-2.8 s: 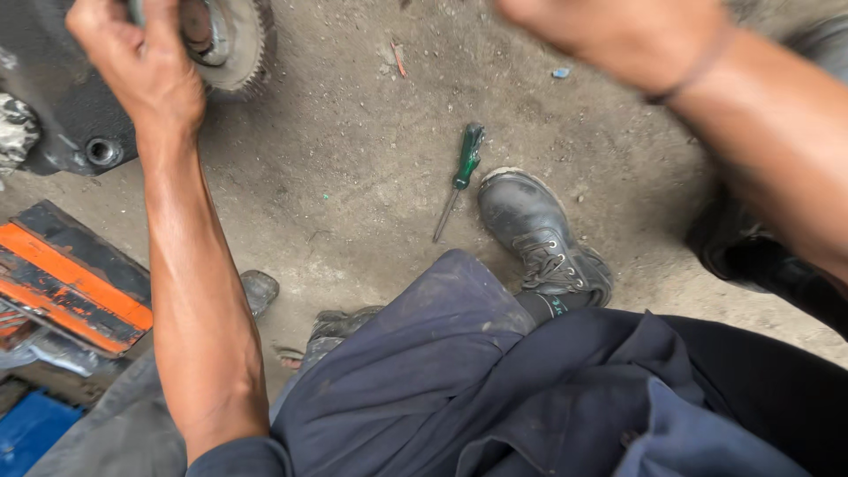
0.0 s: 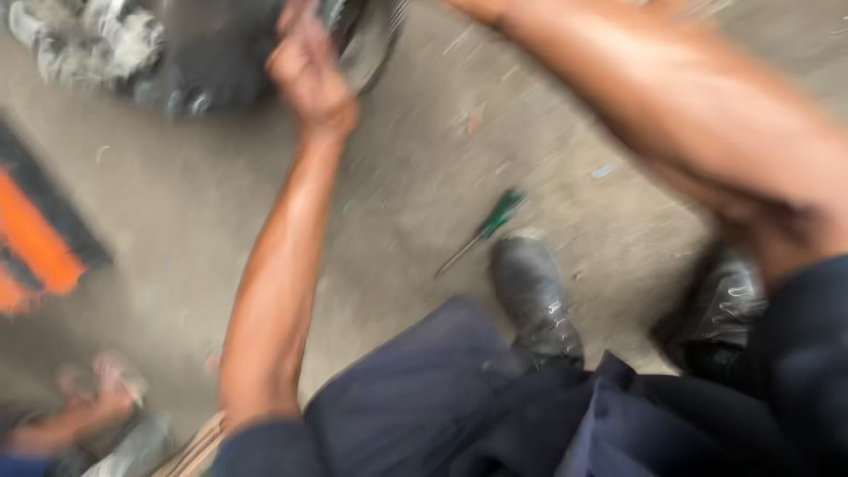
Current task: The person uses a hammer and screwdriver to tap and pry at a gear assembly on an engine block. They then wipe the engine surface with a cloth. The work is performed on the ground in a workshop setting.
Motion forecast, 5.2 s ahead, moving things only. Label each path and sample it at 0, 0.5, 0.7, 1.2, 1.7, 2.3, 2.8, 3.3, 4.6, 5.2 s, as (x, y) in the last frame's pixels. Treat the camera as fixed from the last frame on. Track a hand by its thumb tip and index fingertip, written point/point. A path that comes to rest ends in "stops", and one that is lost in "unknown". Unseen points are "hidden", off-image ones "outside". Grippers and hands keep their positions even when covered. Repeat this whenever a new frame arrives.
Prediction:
large green-handled screwdriver: hidden hidden (443, 65) (386, 141) (440, 152) (448, 137) (452, 129) (443, 143) (435, 128) (438, 129)
orange-handled hammer: hidden hidden (694, 12) (694, 12) (694, 12) (672, 49) (574, 318) (612, 233) (596, 351) (608, 380)
left hand: (307, 28)/outside (296, 36)/outside (285, 38)/(314, 4) (271, 48)/(274, 8) (456, 166)/(473, 164) (449, 127)/(462, 132) (452, 130)/(468, 133) (439, 137)/(456, 138) (423, 123)/(444, 123) (430, 121)/(446, 127)

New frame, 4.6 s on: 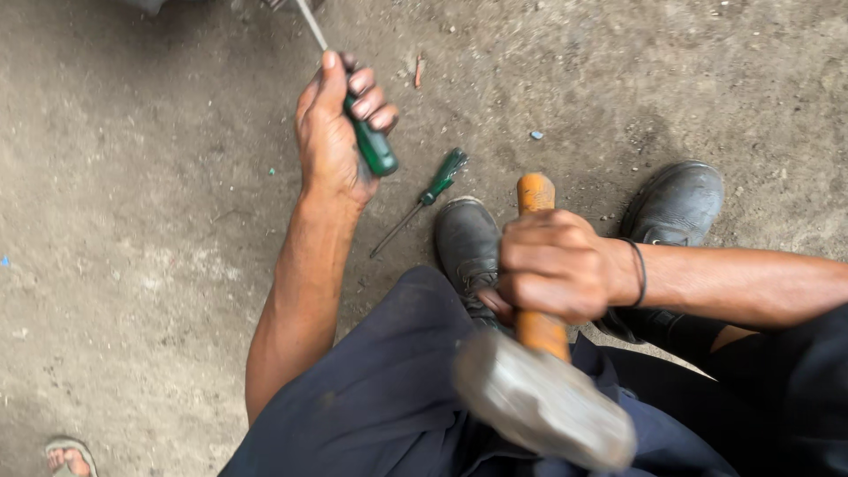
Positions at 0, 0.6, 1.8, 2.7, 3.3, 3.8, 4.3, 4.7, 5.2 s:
large green-handled screwdriver: (337, 72) (337, 75) (340, 81) (323, 64) (334, 70) (332, 100) (342, 98) (320, 92) (314, 96)
orange-handled hammer: (541, 325) (549, 352) (523, 221) (532, 217) (533, 236) (499, 227) (499, 220) (578, 295) (515, 261)
left hand: (323, 60)/(348, 69) (329, 62)/(348, 76) (334, 74)/(356, 87) (318, 55)/(342, 62) (323, 47)/(350, 52) (329, 56)/(347, 69) (323, 52)/(350, 67) (310, 66)/(331, 76) (305, 64)/(326, 74)
right hand: (499, 302)/(531, 289) (492, 295)/(533, 298) (500, 241)/(489, 213) (497, 233)/(493, 213) (492, 245)/(512, 231) (469, 232)/(476, 214) (474, 228)/(473, 195) (490, 263)/(512, 246) (480, 253)/(488, 236)

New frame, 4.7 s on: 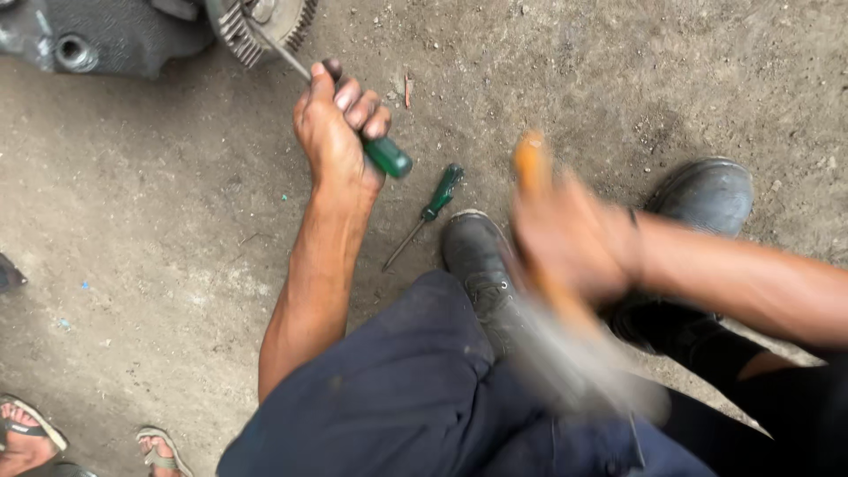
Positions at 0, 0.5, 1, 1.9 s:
large green-handled screwdriver: (326, 94) (320, 99) (327, 86) (333, 66)
orange-handled hammer: (562, 291) (517, 253) (486, 178) (577, 48)
left hand: (313, 71)/(335, 77) (309, 69)/(330, 76) (318, 67)/(341, 73) (325, 56)/(365, 54)
right hand: (489, 256)/(511, 237) (495, 244)/(500, 226) (479, 194)/(485, 168) (388, 130)/(380, 75)

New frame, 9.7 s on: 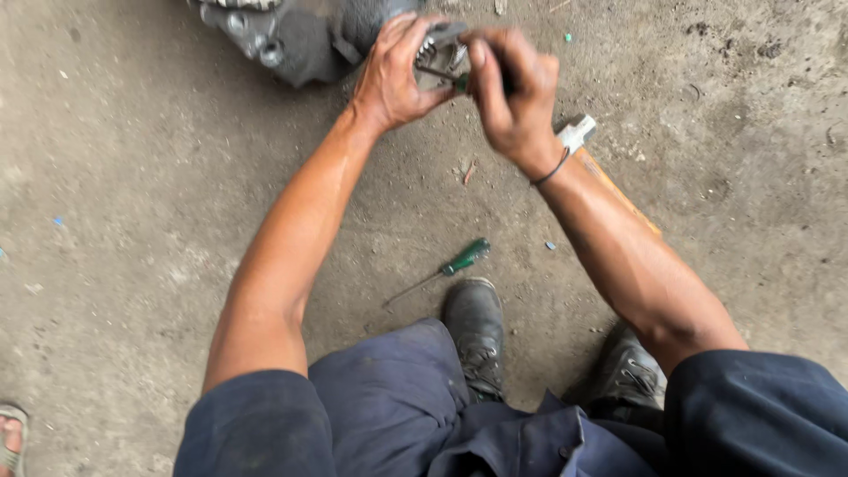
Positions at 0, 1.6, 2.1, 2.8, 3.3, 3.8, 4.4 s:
large green-handled screwdriver: (458, 81) hidden (501, 66) (503, 96) (486, 103) (449, 97) (450, 71)
orange-handled hammer: (603, 178) (603, 178) (603, 178) (603, 178) (603, 178) (658, 145) (600, 225)
left hand: (471, 88)/(446, 18) (461, 88)/(428, 3) unknown

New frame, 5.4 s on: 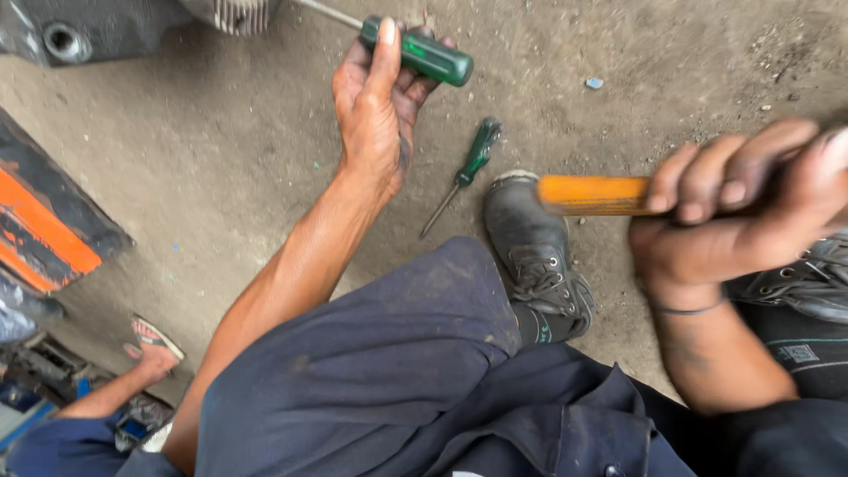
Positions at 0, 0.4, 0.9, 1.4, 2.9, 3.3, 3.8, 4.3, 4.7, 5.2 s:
large green-handled screwdriver: (360, 25) (371, 31) (411, 18) (445, 39) (515, 38) (533, 26) (523, 36) (520, 28) (527, 20) (533, 16)
orange-handled hammer: (702, 195) (659, 138) (647, 136) outside outside outside outside (784, 56) (701, 58) (705, 44)
left hand: (384, 45)/(405, 45) (396, 32)/(418, 39) (432, 21)/(451, 31) (465, 29)/(491, 42) (542, 40)/(558, 31) (551, 34)/(570, 31) (548, 25)/(560, 30) (547, 10)/(561, 23) (555, 6)/(571, 17) (557, 6)/(574, 18)
right hand: (720, 154)/(669, 178) (588, 139)/(585, 179) (562, 127)/(561, 149) (559, 6)/outside (546, 86)/(556, 100) (558, 89)/(568, 88) (792, 26)/outside (816, 62)/(840, 24) (770, 92)/(796, 58) (774, 47)/(793, 21)

